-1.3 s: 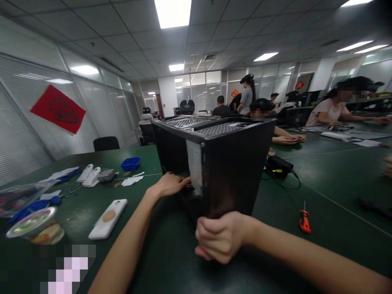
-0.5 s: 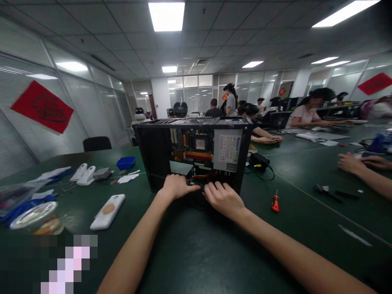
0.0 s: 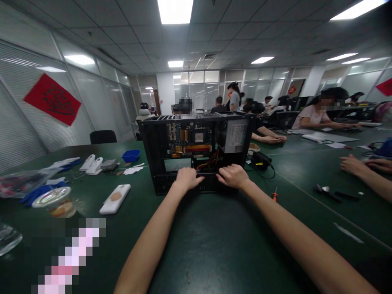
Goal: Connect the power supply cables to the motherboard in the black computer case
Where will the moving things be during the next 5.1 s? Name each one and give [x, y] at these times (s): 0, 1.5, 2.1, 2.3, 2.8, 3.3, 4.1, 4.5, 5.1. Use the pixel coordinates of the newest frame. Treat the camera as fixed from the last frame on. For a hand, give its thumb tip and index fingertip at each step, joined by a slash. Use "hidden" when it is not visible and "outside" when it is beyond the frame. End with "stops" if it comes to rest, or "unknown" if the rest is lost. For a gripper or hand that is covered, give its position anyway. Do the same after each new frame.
multicolored power cable bundle with connector: [205, 165] [199, 168] [197, 157] [196, 156] [197, 161] [196, 161] [194, 161] [198, 161] [200, 161]
left hand: [206, 176]/[193, 177] [194, 171]/[196, 169] [195, 167]/[193, 153] [193, 167]/[195, 151] [194, 165]/[200, 150] [197, 167]/[198, 152] [198, 170]/[200, 157] [206, 173]/[204, 153] [207, 173]/[206, 152]
right hand: [217, 175]/[223, 175] [205, 173]/[205, 162] [200, 149]/[205, 158] [197, 149]/[199, 157] [191, 155]/[191, 163] [190, 153]/[191, 164] [193, 168]/[188, 169] [200, 168]/[196, 169] [202, 169]/[198, 170]

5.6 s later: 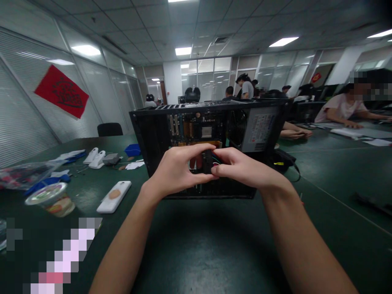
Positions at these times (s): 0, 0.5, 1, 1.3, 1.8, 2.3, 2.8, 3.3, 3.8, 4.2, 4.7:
multicolored power cable bundle with connector: [207, 162] [214, 171] [213, 172] [211, 163] [211, 156] [201, 156] [204, 162] stops
left hand: [213, 176]/[214, 148] [227, 188]/[234, 152] [226, 190]/[233, 152] [217, 177]/[219, 147] [201, 153]/[203, 147] [192, 153]/[194, 147] [187, 159]/[188, 157] [197, 158]/[200, 156] [201, 157]/[203, 155] stops
right hand: [212, 173]/[208, 173] [223, 184]/[209, 181] [218, 185]/[207, 183] [212, 174]/[206, 173] [201, 150]/[202, 152] [205, 149]/[197, 138] [216, 155]/[213, 151] [218, 159]/[213, 156] [216, 159]/[212, 157] stops

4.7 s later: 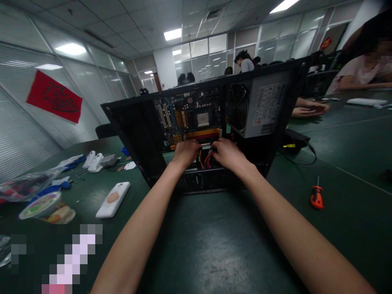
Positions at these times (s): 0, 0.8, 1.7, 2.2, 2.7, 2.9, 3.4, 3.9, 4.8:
left hand: [199, 150]/[202, 148] [197, 148]/[197, 149] [201, 150]/[199, 153] [201, 146]/[197, 149] [200, 147]/[197, 150] [199, 146]/[197, 150] [196, 147]/[194, 151] [179, 165]/[174, 175] [185, 171]/[173, 179]
right hand: [215, 153]/[212, 150] [211, 150]/[208, 147] [208, 146]/[208, 145] [210, 148]/[211, 144] [212, 147]/[211, 146] [212, 147]/[210, 146] [212, 147]/[209, 146] [220, 163]/[230, 163] [220, 170]/[236, 169]

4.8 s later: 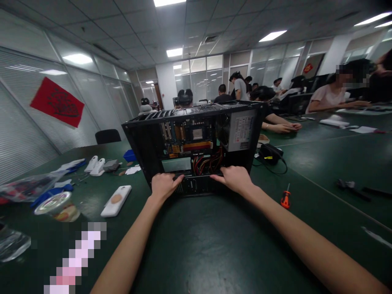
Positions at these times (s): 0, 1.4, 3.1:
black computer case: [195, 150] [191, 153] [197, 186]
left hand: [183, 176]/[172, 183] [179, 174]/[173, 181] [158, 159]/[169, 168]
right hand: [211, 176]/[225, 176] [210, 175]/[223, 174] [168, 287]/[168, 253]

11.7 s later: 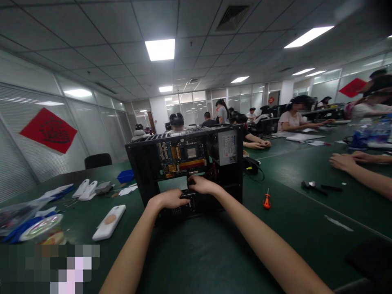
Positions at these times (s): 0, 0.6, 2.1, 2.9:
left hand: [189, 202]/[183, 205] [184, 169]/[186, 166] [187, 183]/[191, 165] [185, 185]/[188, 169]
right hand: [189, 188]/[186, 182] [192, 159]/[190, 162] [183, 172]/[180, 166] [186, 181]/[180, 170]

